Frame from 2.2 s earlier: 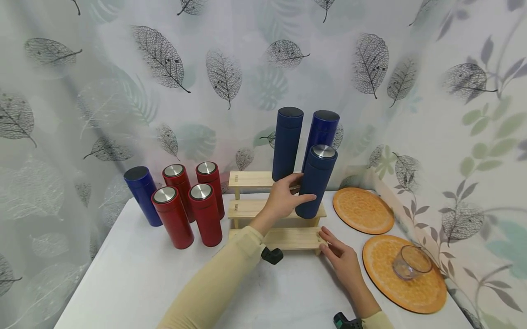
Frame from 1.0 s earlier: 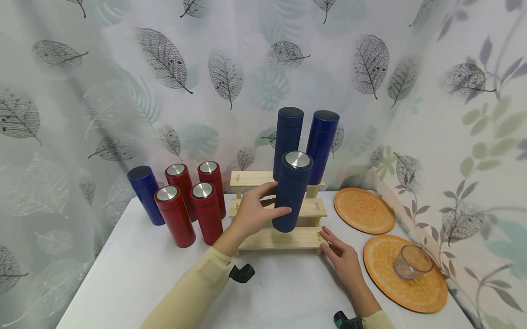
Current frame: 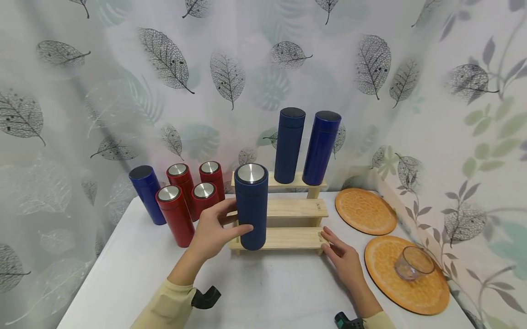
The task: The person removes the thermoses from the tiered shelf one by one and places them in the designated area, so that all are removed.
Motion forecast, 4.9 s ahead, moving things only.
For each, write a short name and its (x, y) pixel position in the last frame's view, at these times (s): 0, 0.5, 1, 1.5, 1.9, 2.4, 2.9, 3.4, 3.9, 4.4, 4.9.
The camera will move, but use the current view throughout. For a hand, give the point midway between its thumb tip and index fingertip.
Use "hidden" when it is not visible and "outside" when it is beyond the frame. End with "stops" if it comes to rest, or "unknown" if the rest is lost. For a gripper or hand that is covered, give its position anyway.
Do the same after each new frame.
matte blue thermos with silver top: (252, 207) (223, 212) (189, 220) (161, 220) (141, 218) (132, 217) (133, 214) (136, 217) stops
left hand: (251, 212) (221, 220) (188, 226) (161, 227) (143, 224) (133, 221) (132, 219) (135, 221) (135, 222) (135, 222) (129, 226)

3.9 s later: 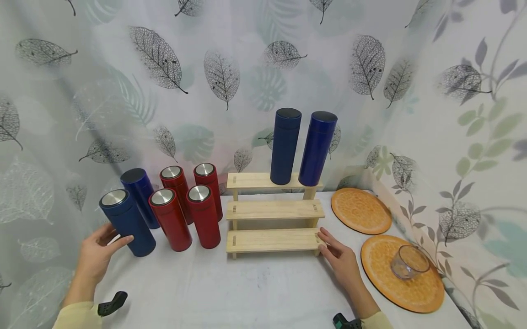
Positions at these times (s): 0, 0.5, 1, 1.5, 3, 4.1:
left hand: (127, 226) (127, 227) (121, 231) (116, 234) (238, 198) (265, 172)

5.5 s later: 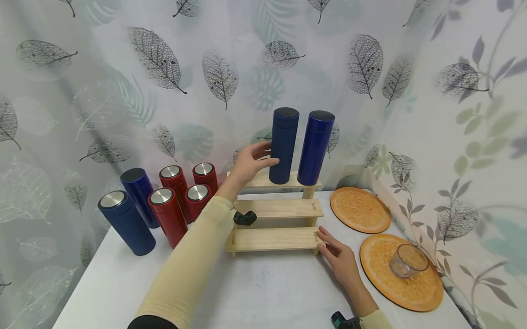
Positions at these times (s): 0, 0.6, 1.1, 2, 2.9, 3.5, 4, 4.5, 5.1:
matte blue thermos with black top: (283, 145) (283, 145) (283, 146) (282, 149) (261, 171) (244, 191) (223, 206) (202, 218) (192, 233)
left hand: (278, 150) (281, 149) (281, 148) (283, 151) (262, 173) (245, 196) (223, 210) (204, 223) (194, 235)

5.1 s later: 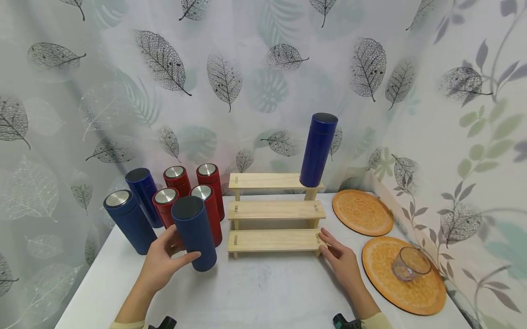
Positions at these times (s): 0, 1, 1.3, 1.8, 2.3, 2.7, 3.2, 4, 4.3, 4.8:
matte blue thermos with black top: (195, 233) (195, 245) stops
left hand: (198, 235) (197, 246) (197, 246) (198, 247) (188, 252) (200, 273) (249, 259) (292, 205) (297, 189) (303, 174)

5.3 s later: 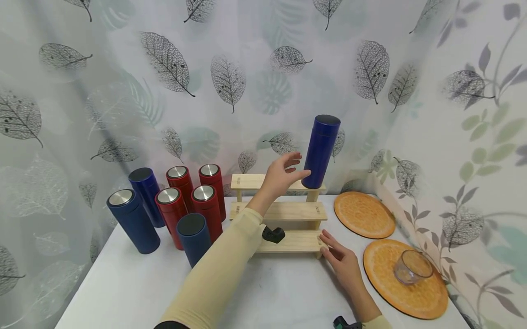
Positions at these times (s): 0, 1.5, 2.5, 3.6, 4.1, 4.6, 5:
glossy blue thermos: (320, 152) (320, 152) (320, 152) (316, 163) (309, 178) (297, 188) (294, 193)
left hand: (307, 161) (318, 154) (317, 155) (314, 167) (307, 183) (295, 193) (291, 198)

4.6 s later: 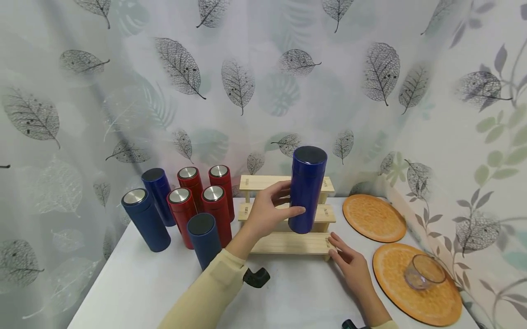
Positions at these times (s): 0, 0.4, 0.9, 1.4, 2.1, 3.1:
glossy blue thermos: (306, 189) (302, 195) (290, 212) (262, 238) (210, 260) (167, 248)
left hand: (303, 194) (299, 199) (286, 219) (257, 244) (208, 262) (165, 252)

